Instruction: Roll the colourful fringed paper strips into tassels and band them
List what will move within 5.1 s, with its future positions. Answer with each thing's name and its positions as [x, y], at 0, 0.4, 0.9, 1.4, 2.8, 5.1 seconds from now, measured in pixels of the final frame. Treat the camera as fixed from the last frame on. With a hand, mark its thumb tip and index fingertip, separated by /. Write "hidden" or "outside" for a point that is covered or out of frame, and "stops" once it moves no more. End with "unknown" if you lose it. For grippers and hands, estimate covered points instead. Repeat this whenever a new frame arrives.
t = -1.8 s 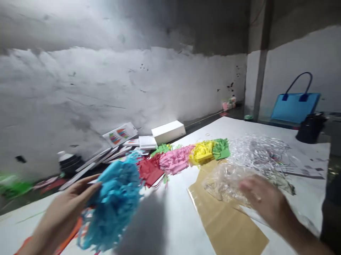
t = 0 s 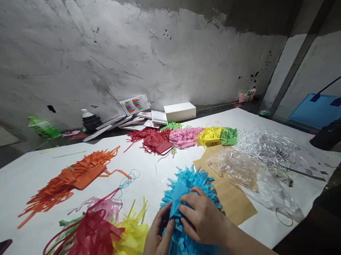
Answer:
thick stack of blue fringed paper: [189, 207] [190, 207] [190, 210] [191, 211] [192, 209] [126, 157]
left hand: [172, 218]/[171, 204] [173, 218]/[170, 205] [171, 221]/[171, 202] [172, 219]/[171, 203] [174, 217]/[173, 202] [170, 187]/[173, 165]
right hand: [181, 218]/[180, 216] [181, 210]/[178, 214] [178, 208]/[180, 211] [180, 202]/[180, 205] [183, 209]/[176, 203] [220, 181]/[207, 169]

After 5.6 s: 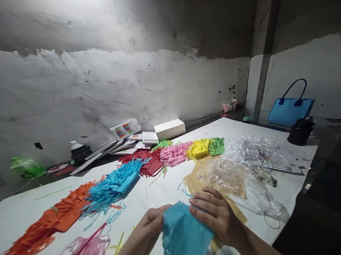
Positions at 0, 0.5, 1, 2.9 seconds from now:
blue fringed paper sheet: [184, 230] [203, 211] outside outside
left hand: [162, 210]/[171, 214] outside/[200, 251] outside outside
right hand: [202, 220]/[189, 211] [226, 198]/[209, 189] outside outside

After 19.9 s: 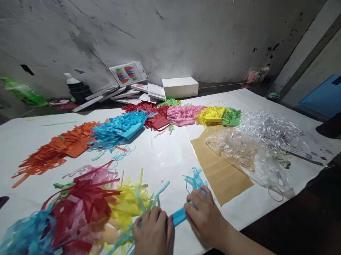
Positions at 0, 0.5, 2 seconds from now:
blue fringed paper sheet: [178, 217] [179, 225] [185, 228]
left hand: [167, 214]/[168, 221] [175, 226]/[177, 229] [173, 230]/[177, 233]
right hand: [189, 206]/[186, 210] [186, 220]/[188, 231] [192, 216]/[193, 217]

